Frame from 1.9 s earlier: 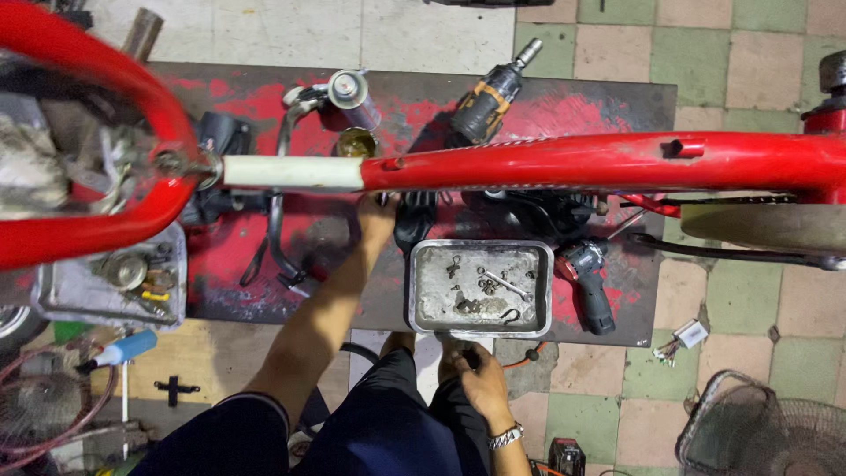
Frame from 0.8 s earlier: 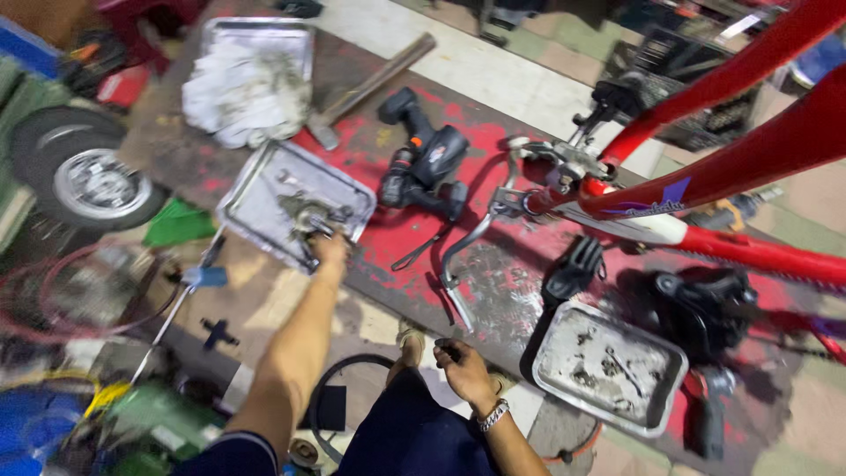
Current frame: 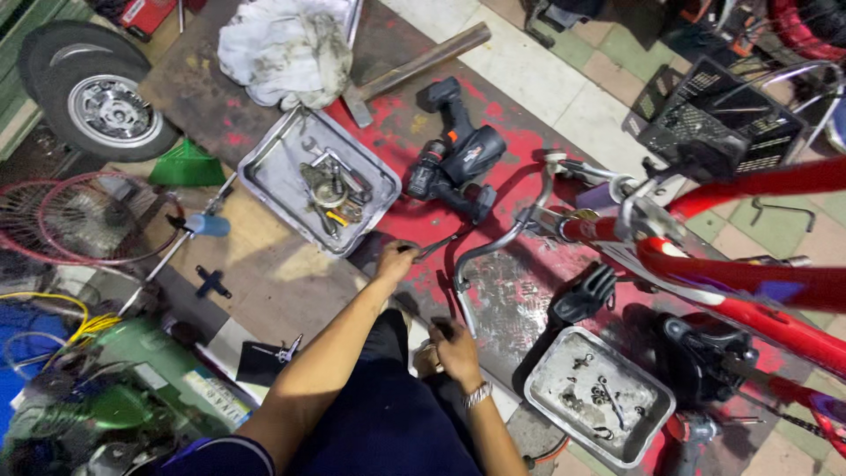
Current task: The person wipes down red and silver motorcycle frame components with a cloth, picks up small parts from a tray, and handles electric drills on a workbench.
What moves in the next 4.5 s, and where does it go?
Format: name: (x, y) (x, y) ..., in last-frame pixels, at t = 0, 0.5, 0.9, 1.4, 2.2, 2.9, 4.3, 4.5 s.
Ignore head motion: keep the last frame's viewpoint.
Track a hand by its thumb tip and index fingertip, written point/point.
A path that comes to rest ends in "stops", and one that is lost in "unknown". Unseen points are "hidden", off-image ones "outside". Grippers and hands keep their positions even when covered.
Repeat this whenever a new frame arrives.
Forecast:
orange and black impact wrench: (736, 278) (736, 278) (736, 278) (736, 278) (736, 278) (682, 307) (410, 102) (413, 100)
black cordless drill with red ring: (443, 185) (452, 205) (452, 189) (432, 240) (629, 438) outside (465, 233) (454, 208)
left hand: (416, 249)/(418, 247) (437, 222)/(434, 168) (441, 202)/(437, 165) (424, 261)/(447, 212) (597, 351)/(602, 314) (683, 337)/(702, 295) (421, 119)/(395, 90) (423, 116)/(397, 86)
right hand: (433, 327)/(434, 321) (440, 247)/(446, 243) (421, 226)/(433, 217) (423, 264)/(445, 240) (593, 423)/(590, 420) (599, 474)/(598, 470) (444, 269)/(460, 254) (432, 240)/(452, 228)

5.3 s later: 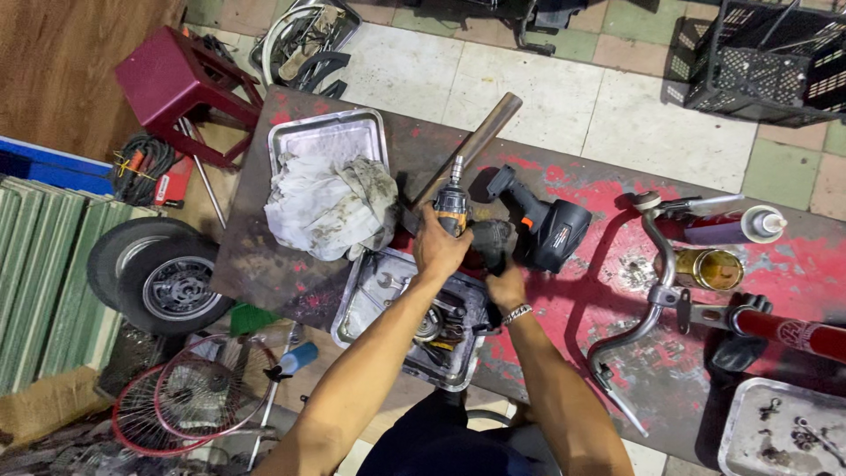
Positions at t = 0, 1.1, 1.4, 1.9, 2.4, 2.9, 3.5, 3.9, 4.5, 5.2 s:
orange and black impact wrench: (451, 209) (461, 227) (456, 225) (454, 227) (453, 271) (477, 418) (477, 434) (478, 432) (426, 226) (459, 188)
black cordless drill with red ring: (493, 246) (510, 285) (518, 295) (524, 277) (523, 277) (523, 277) (523, 277) (523, 277) (507, 252) (525, 276)
left hand: (470, 230)/(429, 203) (476, 254)/(439, 226) (474, 252)/(429, 226) (469, 249)/(434, 221) (475, 311)/(450, 279) outside/(477, 407) outside/(473, 415) outside/(471, 409) (446, 245)/(416, 231) (482, 202)/(434, 184)
right hand: (484, 273)/(500, 251) (509, 270)/(507, 267) (513, 266)/(513, 261) (513, 281)/(520, 266) (507, 248)/(503, 242) (527, 402)/(508, 378) (538, 416)/(523, 381) (530, 407)/(511, 375) (504, 296)/(525, 254) (524, 308)/(535, 289)

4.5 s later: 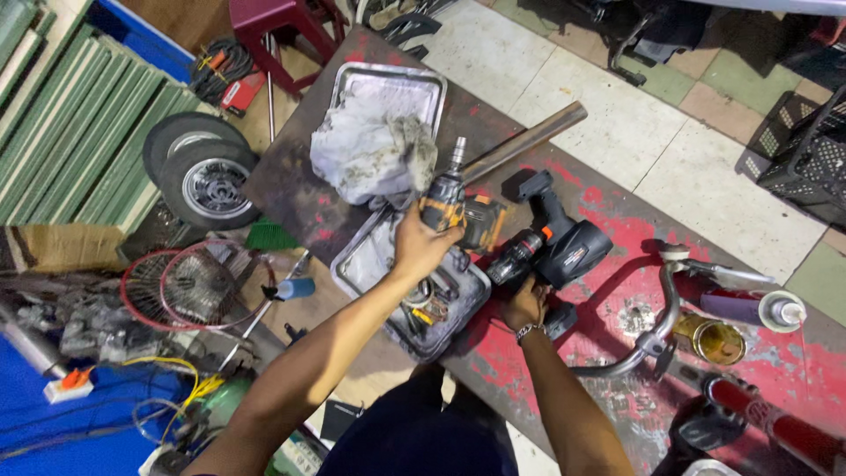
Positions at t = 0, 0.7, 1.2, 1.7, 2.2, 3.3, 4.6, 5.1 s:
orange and black impact wrench: (447, 205) (493, 182) stops
black cordless drill with red ring: (517, 262) (524, 289) (550, 352) (549, 395) (415, 327) (306, 196) stops
black cordless blower with orange trigger: (571, 247) (571, 247) (565, 248) (581, 293) (347, 271) (264, 168) stops
round metal band brake: (418, 291) (418, 291) (418, 291) (418, 291) (418, 291) hidden (349, 243) (343, 250)
left hand: (459, 230)/(436, 207) (509, 204)/(470, 170) (540, 226)/(550, 209) (532, 331)/(534, 306) (364, 310)/(365, 307) (306, 227)/(299, 214) (346, 248)/(322, 242) (349, 247)/(348, 236)
right hand: (499, 304)/(535, 272) (513, 320)/(530, 307) (525, 395)/(528, 384) (531, 431)/(532, 421) (434, 367)/(451, 326) (355, 258)/(376, 246) (436, 369)/(459, 364) (466, 402)/(474, 394)

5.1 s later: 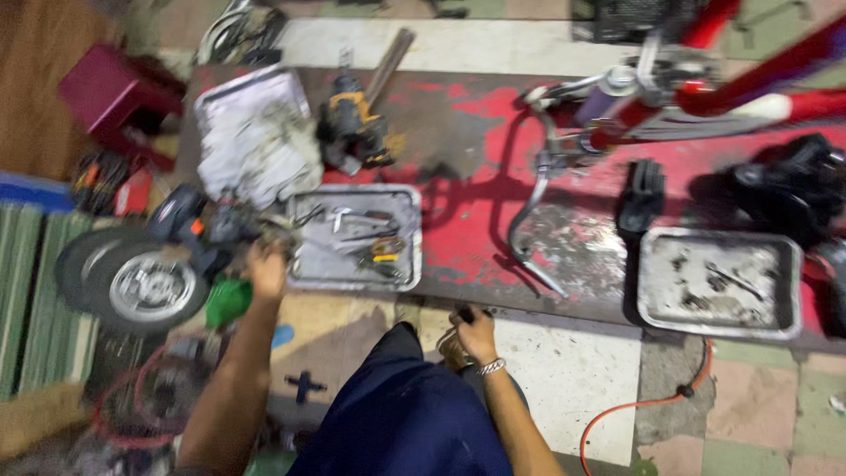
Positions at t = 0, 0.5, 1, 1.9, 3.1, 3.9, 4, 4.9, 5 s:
purple spray can: (607, 93) (607, 93) (607, 93) (607, 93) (607, 93) (607, 93) (607, 93) (656, 182) (639, 205)
open can of yellow grease: (599, 142) (599, 142) (599, 142) (599, 142) (603, 101) (653, 192) (647, 203) (511, 238) (486, 234)
black rubber glove: (641, 196) (641, 196) (641, 196) (641, 196) (641, 196) (660, 120) (685, 61) (672, 150) (652, 165)
round metal band brake: (275, 242) (342, 258) (344, 257) (472, 301) (701, 254) stops
left hand: (278, 236)/(273, 228) (331, 268)/(324, 259) (308, 282)/(312, 267) (389, 269)/(390, 253) (608, 131)/(581, 115) (652, 215)/(597, 194) (645, 228)/(594, 208) (522, 247)/(475, 239) (501, 247)/(458, 230)
right hand: (454, 316)/(459, 308) (349, 280)/(357, 266) (349, 268)/(354, 264) (480, 319)/(477, 319) (713, 289)/(716, 280) (657, 127)/(663, 117) (669, 78)/(680, 75) (647, 202)/(673, 161) (631, 223)/(655, 184)

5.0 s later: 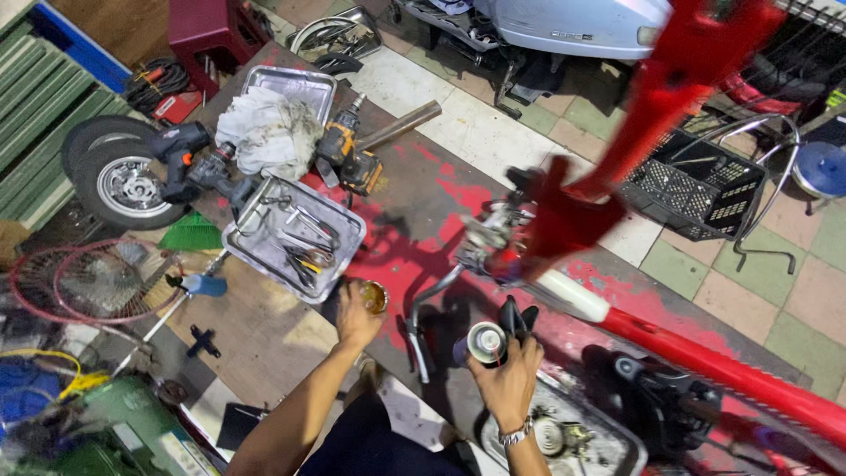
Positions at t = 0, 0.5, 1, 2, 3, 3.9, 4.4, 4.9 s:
small gray and red impact driver: outside outside outside (671, 458) (571, 469) (447, 411) (385, 292) (404, 250)
metal tray with small parts: (566, 430) (566, 430) (566, 430) (561, 414) (506, 375) (350, 274) (447, 141) (448, 158)
purple spray can: (482, 344) (387, 235) (373, 209) stops
open can of yellow grease: (369, 297) (360, 287) (344, 275) (358, 266) stops
black rubber glove: (517, 319) (423, 226) (413, 221) stops
round metal band brake: (550, 436) (550, 436) (550, 436) (550, 436) (485, 383) (329, 285) (423, 146) (433, 163)
left hand: (385, 316)/(357, 283) (347, 301)/(355, 264) (334, 286)/(339, 249) (505, 392)/(496, 372) (451, 412)/(447, 395) (305, 319)/(302, 309) (396, 174)/(399, 169) (417, 185)/(411, 183)
right hand: (468, 356)/(504, 335) (372, 243)/(409, 226) (367, 231)/(396, 214) outside outside/(589, 471) (460, 443)/(471, 396) (379, 319)/(407, 290) (405, 270)/(424, 246)

